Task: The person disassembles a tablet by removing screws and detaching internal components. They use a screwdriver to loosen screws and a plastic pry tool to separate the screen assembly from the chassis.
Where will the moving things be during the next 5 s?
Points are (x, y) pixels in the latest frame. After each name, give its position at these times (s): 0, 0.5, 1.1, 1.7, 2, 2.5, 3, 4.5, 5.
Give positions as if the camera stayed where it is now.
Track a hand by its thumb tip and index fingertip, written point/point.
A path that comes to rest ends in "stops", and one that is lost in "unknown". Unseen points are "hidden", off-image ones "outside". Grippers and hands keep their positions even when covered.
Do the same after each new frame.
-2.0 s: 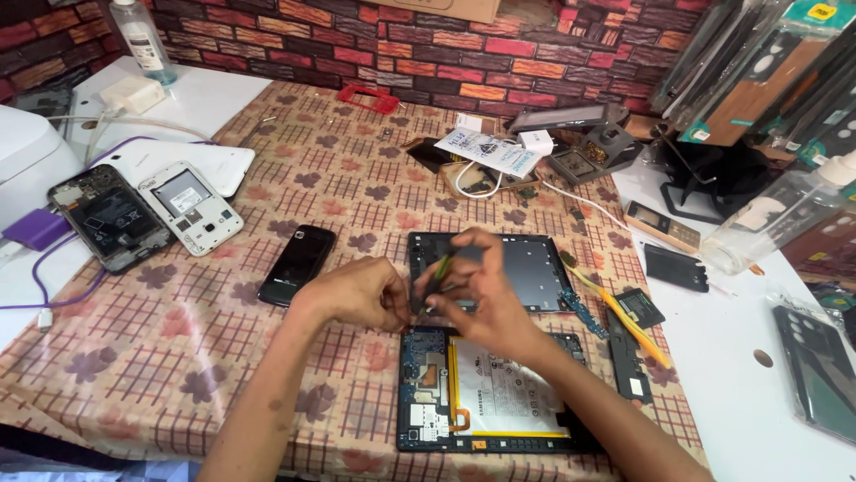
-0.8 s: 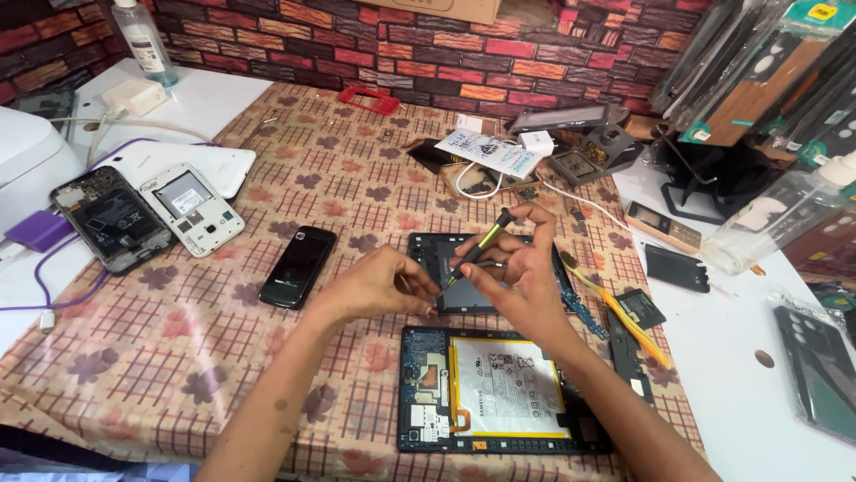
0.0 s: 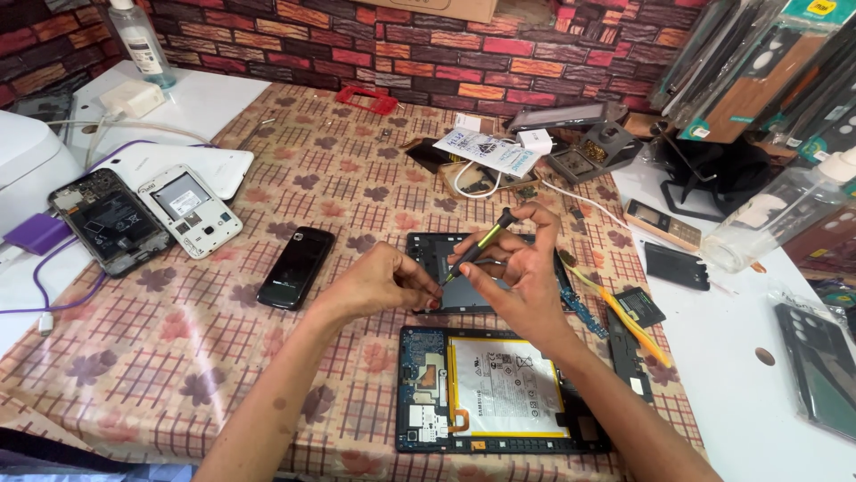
black and green screwdriver: (477, 248) (475, 249) (466, 262) (468, 261) (467, 262) (466, 264) (466, 261) (452, 310) (451, 307)
left hand: (421, 304)/(436, 294) (423, 308)/(436, 294) (417, 307)/(433, 294) (420, 309)/(434, 296) (420, 309)/(432, 297) (421, 310)/(431, 295) (423, 311)/(433, 295) (419, 344)/(425, 328) (417, 344)/(418, 326)
right hand: (468, 267)/(507, 215) (465, 270)/(504, 219) (458, 284)/(492, 240) (460, 282)/(496, 236) (459, 282)/(495, 238) (459, 283)/(492, 241) (459, 282)/(495, 236) (454, 331)/(462, 274) (448, 331)/(463, 278)

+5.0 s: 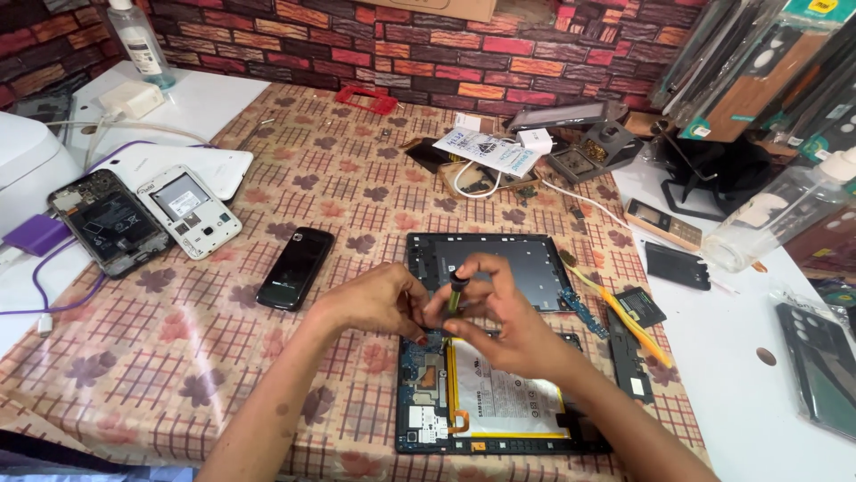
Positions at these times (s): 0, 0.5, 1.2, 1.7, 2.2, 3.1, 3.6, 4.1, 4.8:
black and green screwdriver: (452, 307) (461, 308) (463, 304) (454, 298) (497, 250) (573, 212) (489, 261) (478, 271) (474, 273)
left hand: (418, 344)/(419, 325) (418, 343)/(424, 326) (419, 343)/(423, 327) (417, 289)/(420, 286) (422, 301)/(427, 292) (432, 286)/(424, 280) (433, 295)/(441, 287) (434, 302)/(440, 290) (423, 310)/(433, 302)
right hand: (449, 330)/(464, 278) (440, 329)/(471, 280) (441, 326)/(471, 273) (445, 327)/(463, 276) (488, 256)/(533, 222) (573, 205)/(633, 183) (482, 267)/(519, 225) (474, 285)/(502, 238) (469, 289)/(498, 242)

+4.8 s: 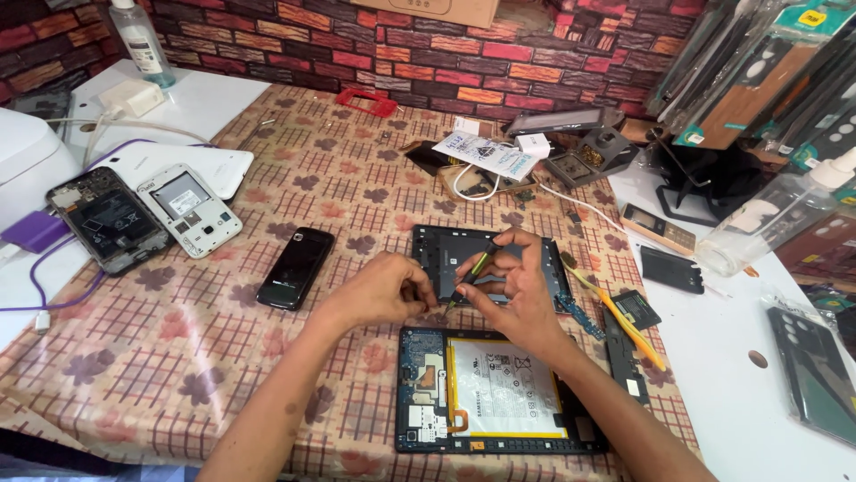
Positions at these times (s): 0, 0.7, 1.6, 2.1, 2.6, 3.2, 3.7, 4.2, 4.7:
black and green screwdriver: (472, 274) (434, 320) (430, 330) (422, 333) (430, 328) (426, 337) (431, 313) (547, 217) (538, 219)
left hand: (421, 311)/(430, 303) (411, 321)/(413, 313) (411, 325)/(413, 318) (403, 329)/(413, 317) (411, 330)/(417, 321) (423, 301)/(426, 291) (422, 305)/(426, 293) (416, 315)/(422, 309) (415, 316)/(421, 310)
right hand: (467, 290)/(496, 244) (430, 344)/(452, 285) (426, 354)/(441, 304) (425, 349)/(431, 310) (419, 345)/(443, 294) (428, 351)/(438, 307) (423, 336)/(445, 278) (533, 220)/(574, 193) (522, 225)/(559, 195)

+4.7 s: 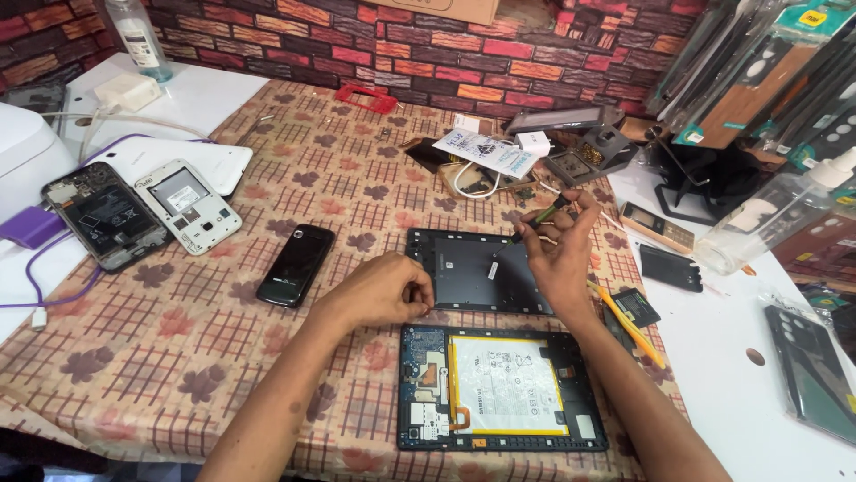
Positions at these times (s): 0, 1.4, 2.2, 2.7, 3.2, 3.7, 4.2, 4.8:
black and green screwdriver: (542, 218) (436, 313) (431, 333) (430, 339) (430, 347) (423, 348) (425, 346) (414, 356)
left hand: (416, 315)/(423, 309) (410, 333)/(413, 319) (411, 332)/(427, 317) (415, 335)/(427, 319) (419, 340)/(425, 319) (411, 335)/(422, 321) (414, 342)/(422, 320) (413, 332)/(423, 317)
right hand: (525, 224)/(563, 195) (432, 331)/(451, 270) (430, 359)/(446, 297) (422, 362)/(444, 300) (424, 371)/(443, 317) (420, 373)/(432, 322) (412, 374)/(443, 313) (413, 382)/(423, 328)

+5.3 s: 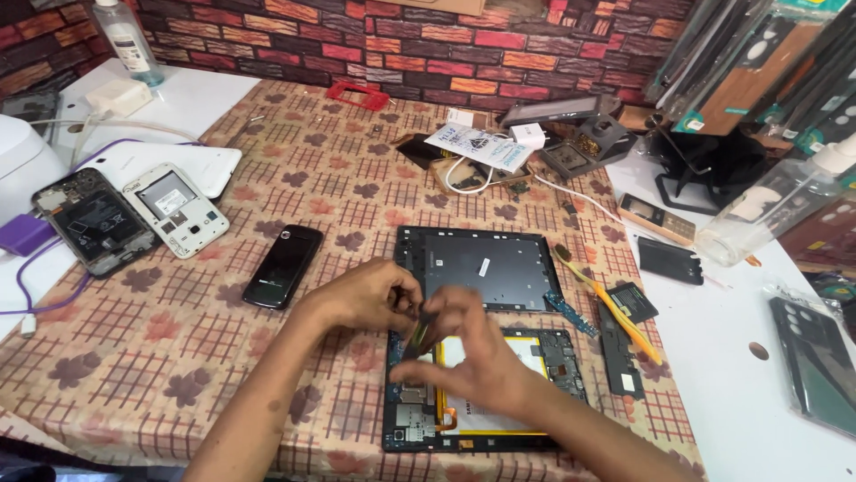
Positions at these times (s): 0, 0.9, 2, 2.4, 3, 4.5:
black and green screwdriver: (417, 337) (552, 251) (524, 262) (442, 324) (435, 339) (440, 349)
left hand: (407, 337)/(408, 320) (429, 294)/(421, 289) (399, 366)/(410, 351) (404, 384)/(406, 362) (408, 385)/(407, 364) (405, 431)/(401, 388)
right hand: (400, 367)/(430, 302) (546, 271)/(582, 210) (512, 284)/(553, 216) (431, 357)/(451, 272) (423, 375)/(438, 288) (433, 381)/(449, 299)

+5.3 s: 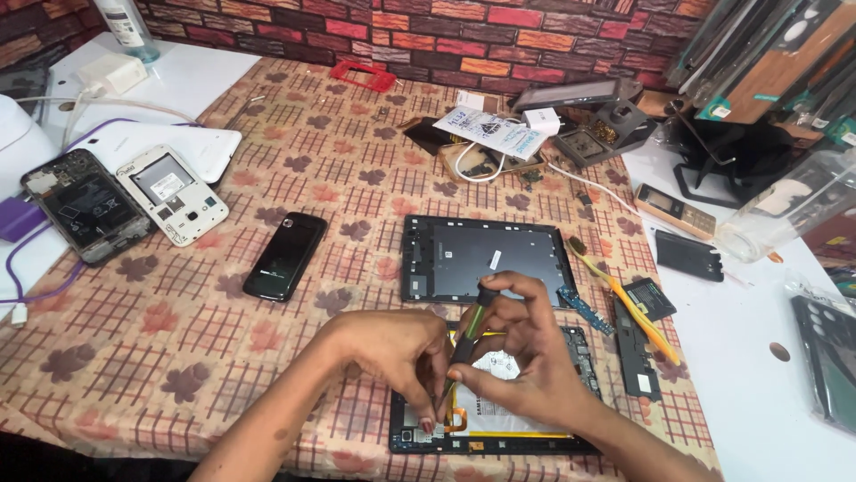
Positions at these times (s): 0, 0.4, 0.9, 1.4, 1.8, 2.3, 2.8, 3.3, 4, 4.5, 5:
black and green screwdriver: (468, 337) (471, 344) (469, 351) (467, 355) (448, 363) (451, 358) (446, 368) (440, 392) (442, 389) (448, 375) (424, 393)
left hand: (426, 427)/(439, 412) (426, 427)/(437, 410) (426, 426)/(439, 411) (416, 423)/(421, 395) (409, 414)/(414, 383) (409, 414)/(412, 384) (405, 412)/(413, 380) (411, 410)/(430, 394) (405, 407)/(422, 388) (411, 412)/(425, 389) (410, 403)/(423, 376)
right hand: (460, 373)/(487, 283) (461, 379)/(493, 290) (460, 384)/(492, 301) (457, 393)/(488, 308) (441, 403)/(460, 313) (444, 395)/(463, 308) (446, 409)/(459, 331) (435, 425)/(444, 375) (442, 422)/(457, 377) (440, 404)/(463, 363) (439, 416)/(435, 371)

